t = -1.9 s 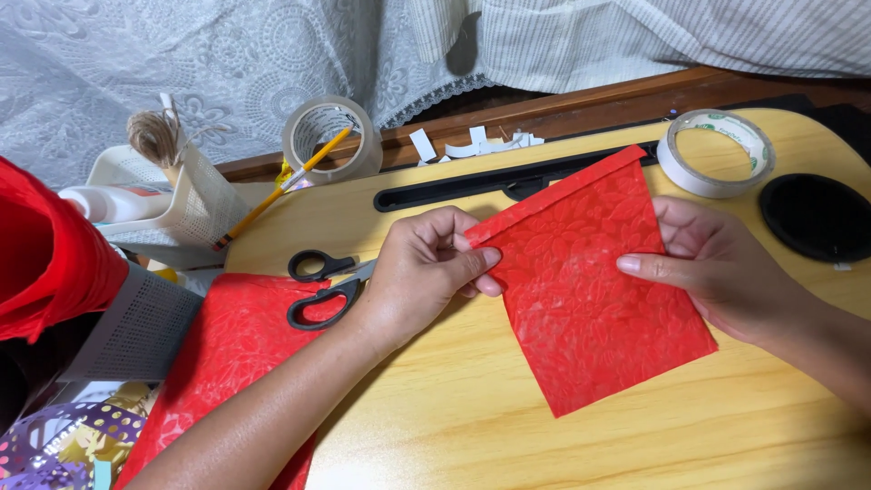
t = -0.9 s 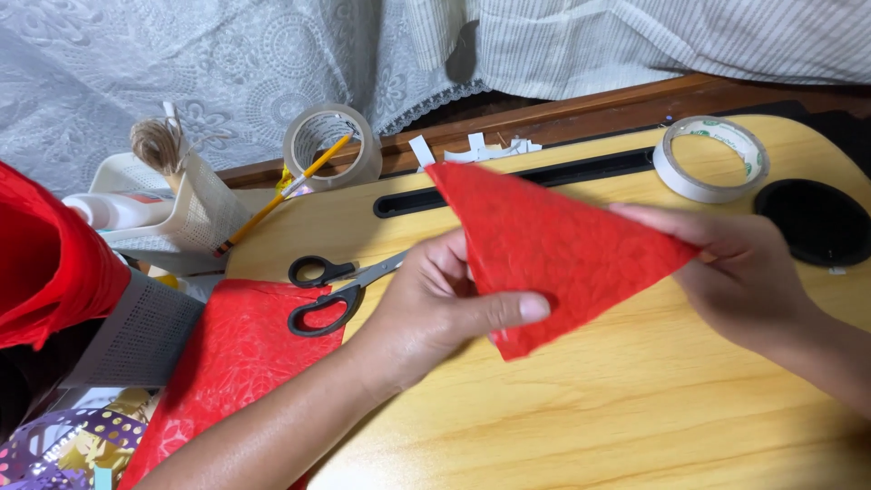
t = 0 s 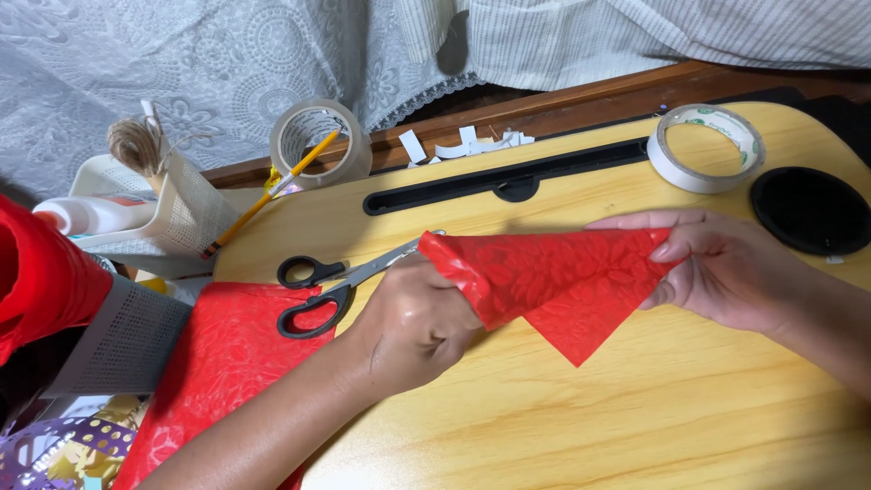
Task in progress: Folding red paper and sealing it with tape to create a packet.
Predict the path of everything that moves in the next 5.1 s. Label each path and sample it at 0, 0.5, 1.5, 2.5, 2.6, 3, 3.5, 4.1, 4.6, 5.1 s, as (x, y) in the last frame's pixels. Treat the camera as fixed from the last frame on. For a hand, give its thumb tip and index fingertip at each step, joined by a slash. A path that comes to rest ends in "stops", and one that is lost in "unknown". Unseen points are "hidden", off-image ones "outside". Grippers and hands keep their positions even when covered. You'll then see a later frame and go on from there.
red embossed paper sheet with a folded edge: (558, 272) (551, 273) (557, 296) (499, 284) (523, 269) (546, 281) (559, 211) (590, 242) (548, 253) (559, 252)
left hand: (457, 301)/(438, 334) (482, 298)/(485, 316) (496, 343)/(497, 348) (555, 372)/(563, 345) (578, 359)/(563, 352) (561, 386)/(582, 359) (558, 310)/(541, 301) (464, 222)/(516, 273) (444, 211)/(470, 228) (503, 262)/(522, 246)
right hand: (658, 257)/(592, 234) (662, 253)/(592, 231) (641, 235)/(600, 239) (617, 241)/(598, 215) (624, 228)/(611, 197) (608, 266)/(598, 192) (637, 200)/(617, 169) (695, 225)/(691, 207) (599, 284)/(564, 292) (641, 233)/(578, 244)

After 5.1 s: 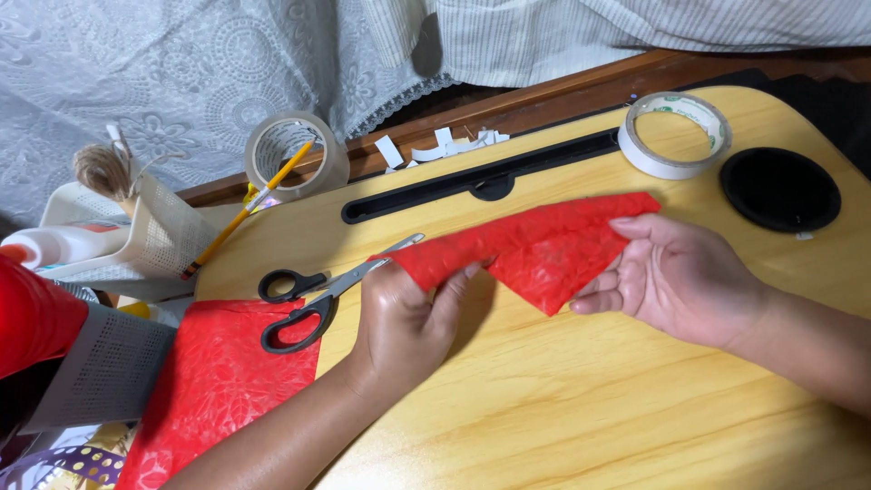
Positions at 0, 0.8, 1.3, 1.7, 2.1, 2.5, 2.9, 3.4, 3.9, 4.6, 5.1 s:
red embossed paper sheet with a folded edge: (531, 248) (517, 263) (509, 261) (521, 245) (511, 249) (506, 251) (500, 243) (519, 247) (543, 240) (540, 279) (542, 283)
black-handled scissors: (333, 289) (333, 289) (333, 289) (333, 289) (333, 289) (322, 290) (317, 286) (344, 255) (458, 221) (480, 235) (479, 237)
left hand: (470, 264)/(488, 246) (488, 317)/(485, 333) (443, 234)/(455, 225) (507, 379)/(521, 272) (346, 232)/(353, 225) (294, 329)/(297, 293) (263, 324)/(292, 281) (324, 313)/(346, 242) (471, 277)/(470, 237) (491, 279)/(478, 245) (474, 272)/(471, 247)
right hand: (609, 224)/(550, 239) (644, 198)/(556, 245) (578, 305)/(567, 269) (579, 285)/(593, 172) (562, 323)/(587, 291) (583, 350)/(545, 290) (579, 313)/(584, 316) (581, 289)/(597, 284) (574, 285)/(576, 204) (598, 285)/(534, 270) (579, 257)/(547, 237)

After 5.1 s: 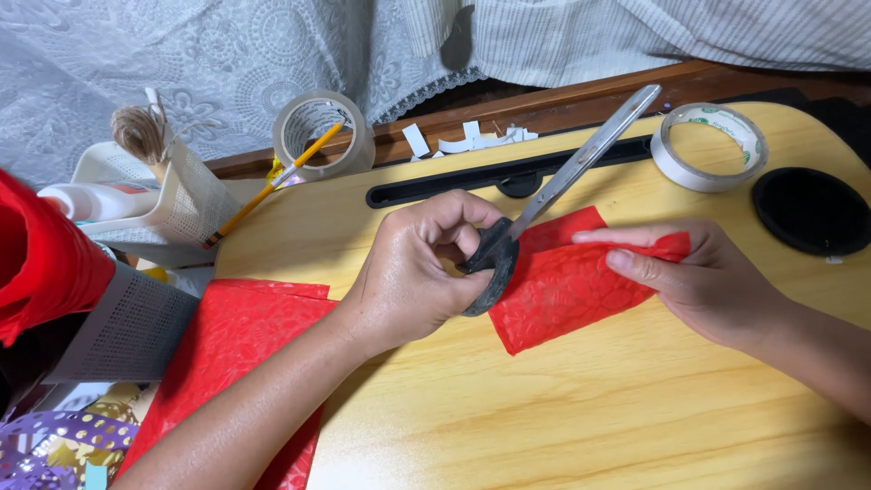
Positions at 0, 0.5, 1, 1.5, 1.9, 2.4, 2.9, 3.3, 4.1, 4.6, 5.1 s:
red embossed paper sheet with a folded edge: (569, 282) (572, 284) (571, 257) (568, 249) (566, 249) (566, 239) (557, 324) (575, 310) (581, 351) (584, 348) (592, 346)
black-handled scissors: (520, 227) (522, 238) (419, 202) (412, 286) (426, 297) (447, 188) (464, 190) (423, 171) (464, 207) (459, 204) (461, 256)
left hand: (505, 264)/(505, 238) (489, 281)/(503, 252) (403, 252)/(427, 193) (359, 320)/(417, 269) (370, 327)/(429, 282) (479, 247)/(467, 228) (501, 252)/(491, 204) (489, 262)/(447, 172) (482, 278)/(480, 230) (479, 269)/(469, 214) (430, 296)/(441, 225)
right hand: (608, 260)/(576, 237) (615, 262)/(589, 241) (625, 235)/(608, 217) (644, 263)/(619, 253) (639, 273)/(612, 263) (631, 236)/(617, 220) (533, 346)/(540, 323) (582, 239)/(560, 232) (561, 274)/(553, 179) (566, 241)/(594, 269) (595, 245)/(584, 242)

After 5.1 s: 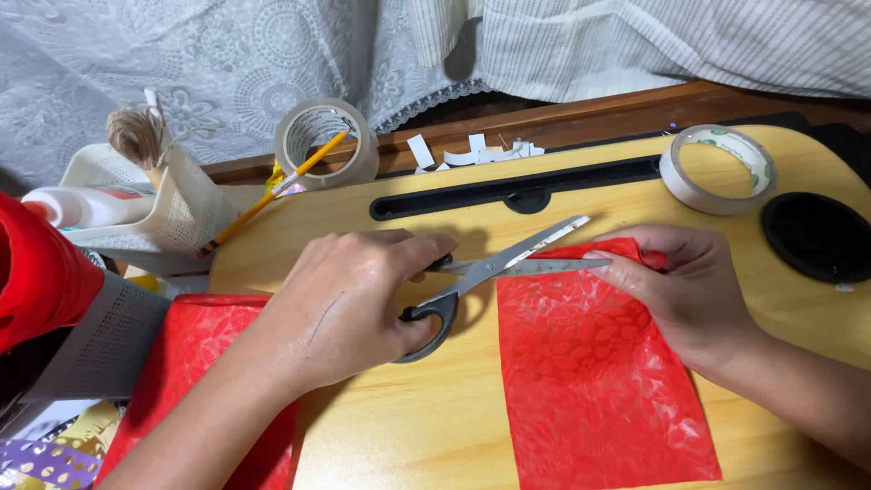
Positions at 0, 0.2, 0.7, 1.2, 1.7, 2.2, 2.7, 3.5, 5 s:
red embossed paper sheet with a folded edge: (599, 370) (599, 376) (594, 387) (594, 389) (594, 390) (583, 384) (581, 395) (584, 401) (559, 402)
black-handled scissors: (472, 279) (479, 282) (489, 291) (489, 293) (486, 295) (474, 288) (484, 296) (491, 303) (483, 299)
left hand: (435, 317)/(448, 243) (455, 313)/(457, 249) (461, 326)/(469, 258) (463, 328)/(472, 255) (452, 325)/(471, 261) (438, 318)/(459, 251) (440, 333)/(464, 250) (449, 334)/(476, 255) (438, 328)/(469, 260)
right hand: (604, 266)/(592, 263) (587, 281)/(570, 259) (575, 292)/(564, 275) (576, 294)/(561, 281) (567, 292)/(567, 290) (580, 280)/(574, 267) (570, 299)/(558, 274) (559, 309)/(552, 287) (584, 293)/(561, 299)

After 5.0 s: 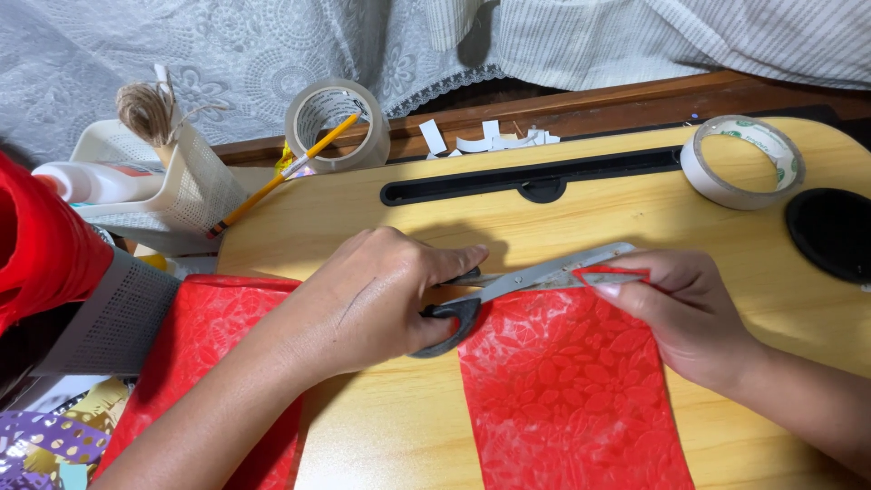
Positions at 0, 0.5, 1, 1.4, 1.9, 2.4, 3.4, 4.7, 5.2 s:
black-handled scissors: (495, 289) (503, 293) (496, 289) (511, 295) (509, 292) (520, 294) (435, 227) (451, 256) (487, 260)
thin red paper strip: hidden hidden hidden hidden hidden hidden (496, 211) (481, 236) (481, 236)
left hand: (449, 317)/(482, 248) (463, 322)/(493, 249) (448, 319)/(484, 258) (467, 323)/(500, 258) (455, 319)/(500, 258) (468, 320)/(512, 260) (409, 267)/(387, 226) (440, 237)/(448, 236) (494, 298)/(461, 310)
right hand: (599, 285)/(575, 291) (597, 294)/(574, 298) (601, 287)/(598, 318) (590, 297)/(573, 304) (589, 293)/(575, 301) (581, 299)/(564, 295) (582, 297)/(558, 278) (587, 289)/(584, 292) (598, 269)/(601, 253)

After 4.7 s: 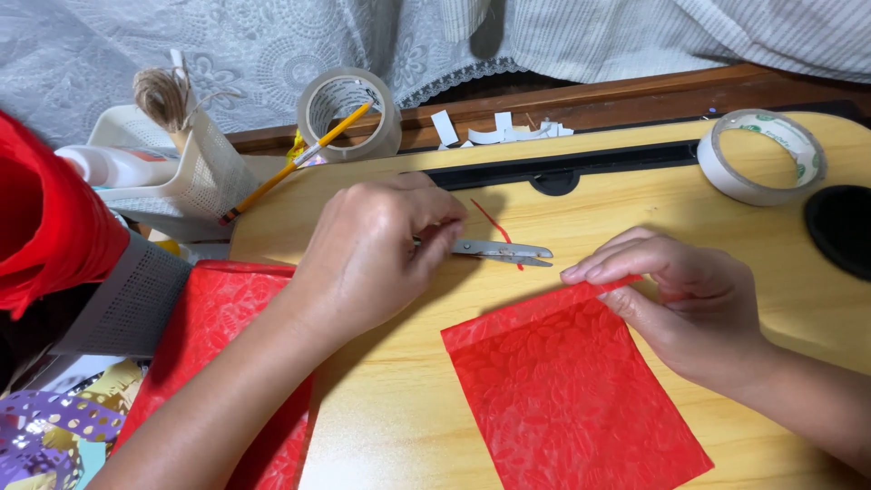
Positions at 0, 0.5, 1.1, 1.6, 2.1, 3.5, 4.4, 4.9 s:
red embossed paper sheet with a folded edge: (572, 395) (570, 378) (538, 368) (534, 365) (527, 269) (577, 364) (551, 350) (553, 346)
black-handled scissors: (460, 248) (497, 252) (497, 252) (497, 252) (497, 252) (497, 252) hidden hidden
left hand: (449, 228)/(457, 227) (503, 291)/(469, 302) (493, 258)/(441, 286) (491, 252)/(448, 285) (434, 168)/(431, 214) (443, 173)/(481, 202) (498, 258)/(485, 257) (495, 256)/(481, 258)
right hand: (597, 283)/(594, 287) (609, 263)/(612, 248) (640, 248)/(640, 276) (639, 242)/(647, 280) (581, 306)/(628, 321) (632, 273)/(634, 309) (625, 274)/(651, 304) (623, 271)/(652, 299)

